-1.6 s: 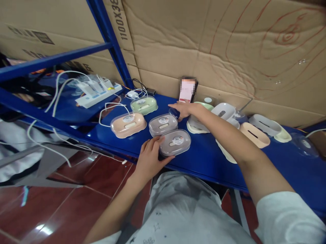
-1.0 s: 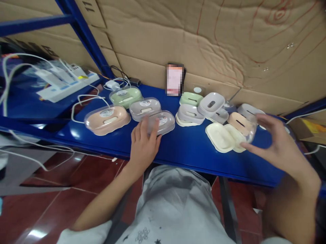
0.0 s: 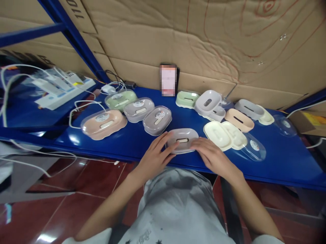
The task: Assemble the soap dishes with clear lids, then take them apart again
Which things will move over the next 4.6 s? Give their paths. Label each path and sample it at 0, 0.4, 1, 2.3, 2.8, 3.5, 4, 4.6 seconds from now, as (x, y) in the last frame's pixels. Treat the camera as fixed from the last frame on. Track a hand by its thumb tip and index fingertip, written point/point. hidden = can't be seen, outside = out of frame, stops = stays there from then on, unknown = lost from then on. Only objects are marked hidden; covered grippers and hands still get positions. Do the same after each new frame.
mauve slotted soap tray: (182, 140) (183, 143) (182, 144) (179, 144) (180, 145) (154, 139) (152, 135) (152, 135)
clear lid with sticker: (226, 103) (226, 103) hidden (178, 142) (179, 143) (154, 137) (152, 133) (152, 133)
grey slotted soap tray: (216, 113) (216, 113) (216, 113) (216, 113) (216, 113) (211, 110) (221, 140) (200, 151)
cream soap dish base: (218, 136) (218, 136) (218, 136) (218, 136) (218, 136) (218, 136) (210, 141) (199, 151)
lavender slotted soap tray: (208, 102) (208, 102) (215, 101) (187, 120) stops
left hand: (173, 153)/(178, 144) (174, 157)/(178, 150) (175, 156)/(176, 150) (174, 156)/(175, 140) (174, 157)/(175, 144) (151, 150)/(143, 140) (202, 155)/(211, 146) (191, 164)/(196, 153)
right hand: (199, 151)/(186, 147) (204, 123)/(200, 113) (196, 100)/(194, 90) (188, 158)/(183, 143) (189, 159)/(183, 144) (215, 115)/(216, 113) (215, 152)/(216, 143) (231, 156)/(237, 139)

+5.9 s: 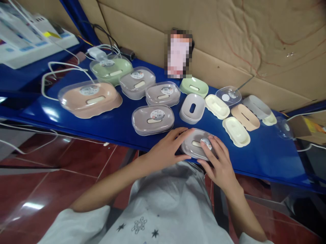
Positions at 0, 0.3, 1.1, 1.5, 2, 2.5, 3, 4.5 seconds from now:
grey slotted soap tray: (196, 144) (197, 142) (200, 144) (248, 162) (277, 155) stops
clear lid with sticker: (198, 142) (198, 141) (202, 142) (251, 160) (279, 153) stops
cream soap dish base: (236, 131) (236, 131) (236, 131) (236, 131) (237, 129) (204, 143) hidden hidden
peach slotted soap tray: (246, 117) (246, 117) (246, 117) (246, 117) (246, 117) (244, 119) (202, 140) (198, 142)
clear lid with sticker: (228, 96) (228, 96) (228, 96) (228, 96) (228, 96) (228, 96) (228, 96) (199, 139)
left hand: (191, 157)/(196, 130) (191, 156)/(196, 130) (191, 157)/(195, 129) (190, 156)/(198, 136) (190, 155)/(196, 139) (189, 155)/(190, 149) (190, 154)/(199, 142) (190, 153)/(199, 137)
right hand: (199, 160)/(203, 145) (200, 161)/(202, 144) (197, 160)/(200, 144) (242, 172)/(255, 160) (232, 142)/(231, 133) (236, 127)/(238, 120) (198, 161)/(190, 149) (201, 156)/(205, 142)

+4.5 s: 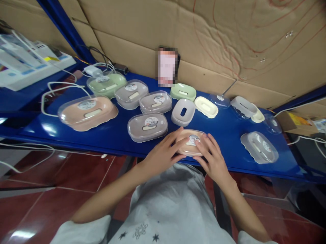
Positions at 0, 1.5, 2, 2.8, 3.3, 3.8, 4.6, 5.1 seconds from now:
peach slotted soap tray: (191, 144) (233, 125) stops
clear lid with sticker: (192, 141) (234, 123) stops
lavender slotted soap tray: (183, 113) (197, 131) (191, 136) (187, 135) (189, 137) (190, 138) (211, 100) (211, 100)
cream soap dish base: (206, 106) (198, 143) (193, 146) hidden hidden hidden hidden hidden
clear lid with sticker: (220, 100) (220, 100) (220, 100) (210, 104) (191, 133) (191, 136) (211, 98) (211, 98)
green slotted soap tray: (183, 91) (183, 91) (183, 91) (183, 91) (183, 91) (183, 91) (183, 97) (193, 127)
left hand: (185, 155)/(191, 138) (190, 143)/(193, 138) (187, 150)/(188, 144) (178, 145)/(182, 142) (181, 147)/(181, 126) (182, 149)/(184, 128) (181, 148)/(186, 136) (182, 148)/(189, 135)
right hand: (196, 157)/(196, 143) (205, 146)/(204, 131) (201, 147)/(194, 139) (204, 113)/(206, 103) (202, 136)/(196, 126) (194, 151)/(188, 142) (183, 106)/(184, 98) (191, 140)/(188, 130)

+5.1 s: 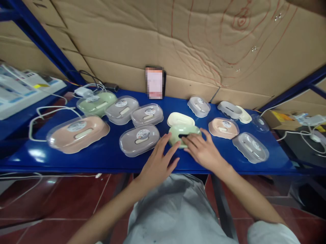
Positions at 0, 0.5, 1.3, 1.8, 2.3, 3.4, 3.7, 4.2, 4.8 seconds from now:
grey slotted soap tray: (229, 109) (229, 109) (181, 118) (191, 142) (192, 139) (182, 150) (181, 150) (185, 148) (186, 149)
clear lid with sticker: hidden hidden (229, 114) (229, 114) (226, 111) (183, 149) (182, 148) (186, 147) (187, 147)
cream soap dish base: (180, 120) (180, 120) (178, 126) (192, 144) hidden hidden hidden hidden hidden
green slotted soap tray: (184, 136) (185, 149) (182, 143) (182, 122) stops
left hand: (176, 157)/(181, 144) (180, 162)/(182, 154) (173, 158)/(181, 152) (180, 129)/(182, 126) (185, 136)/(187, 130) (179, 163)/(181, 145) (178, 162)/(179, 143) stops
right hand: (185, 148)/(181, 139) (234, 113)/(234, 110) (190, 129)/(185, 123) (209, 147)/(201, 139) (222, 114)/(227, 106) (188, 164)/(183, 146) (187, 163)/(180, 146) (239, 115)/(240, 111) (251, 121)/(255, 119)

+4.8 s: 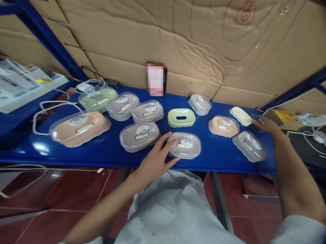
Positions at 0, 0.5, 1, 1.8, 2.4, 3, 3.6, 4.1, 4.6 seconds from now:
grey slotted soap tray: (184, 146) (190, 151) (176, 122) (161, 98) (187, 117) (185, 120) (181, 109) stops
clear lid with sticker: (185, 144) (191, 149) (178, 119) (162, 93) (188, 114) (185, 117) (181, 106) stops
green slotted soap tray: (181, 117) (181, 117) (181, 117) (181, 117) (202, 141) (200, 141) (205, 138) (190, 137) (188, 131)
cream soap dish base: (241, 116) (237, 117) (237, 117) (237, 117) (237, 117) (237, 117) (237, 117) (229, 110) (187, 147)
left hand: (177, 157)/(178, 140) (183, 162)/(184, 146) (176, 136)/(168, 116) (165, 109)/(149, 92) (188, 125)/(183, 112) (182, 132)/(180, 114) (197, 130)/(202, 122) (182, 150)/(180, 147) (177, 146)/(176, 141)
right hand: (251, 120)/(256, 118) (248, 123)/(248, 120) (192, 130)/(187, 119) (177, 117)/(175, 111) (193, 140)/(186, 134) (197, 135)/(193, 135) (218, 116)/(212, 116) (231, 115)/(233, 114) (195, 155)/(189, 150)

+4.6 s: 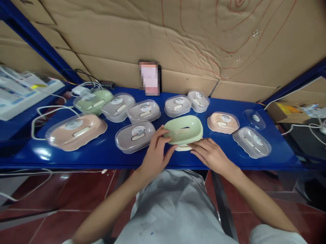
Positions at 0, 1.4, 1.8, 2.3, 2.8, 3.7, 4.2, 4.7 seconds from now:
grey slotted soap tray: (252, 143) (252, 143) (252, 143) (252, 143) (252, 143) (252, 143) (248, 137) (242, 124)
clear lid with sticker: (253, 141) (253, 141) (253, 141) (253, 141) (253, 141) (253, 141) (249, 135) (232, 108)
green slotted soap tray: (183, 129) (185, 141) (186, 145) (183, 145) (182, 145) (182, 144) (184, 141) (193, 124)
clear lid with sticker: (254, 119) (252, 114) (190, 142) (182, 143) (181, 143) (182, 142) (184, 138) (194, 121)
left hand: (173, 145)/(172, 140) (180, 153)/(177, 148) (180, 157)/(175, 130) (181, 158)/(180, 132) (181, 158)/(181, 133) (182, 157)/(179, 132) (180, 150)/(185, 140) (191, 123)/(189, 118)
right hand: (193, 153)/(187, 149) (248, 115)/(255, 110) (198, 156)/(191, 141) (190, 159)/(183, 144) (189, 157)/(183, 143) (183, 160)/(183, 140) (248, 143)/(252, 130) (230, 108)/(227, 104)

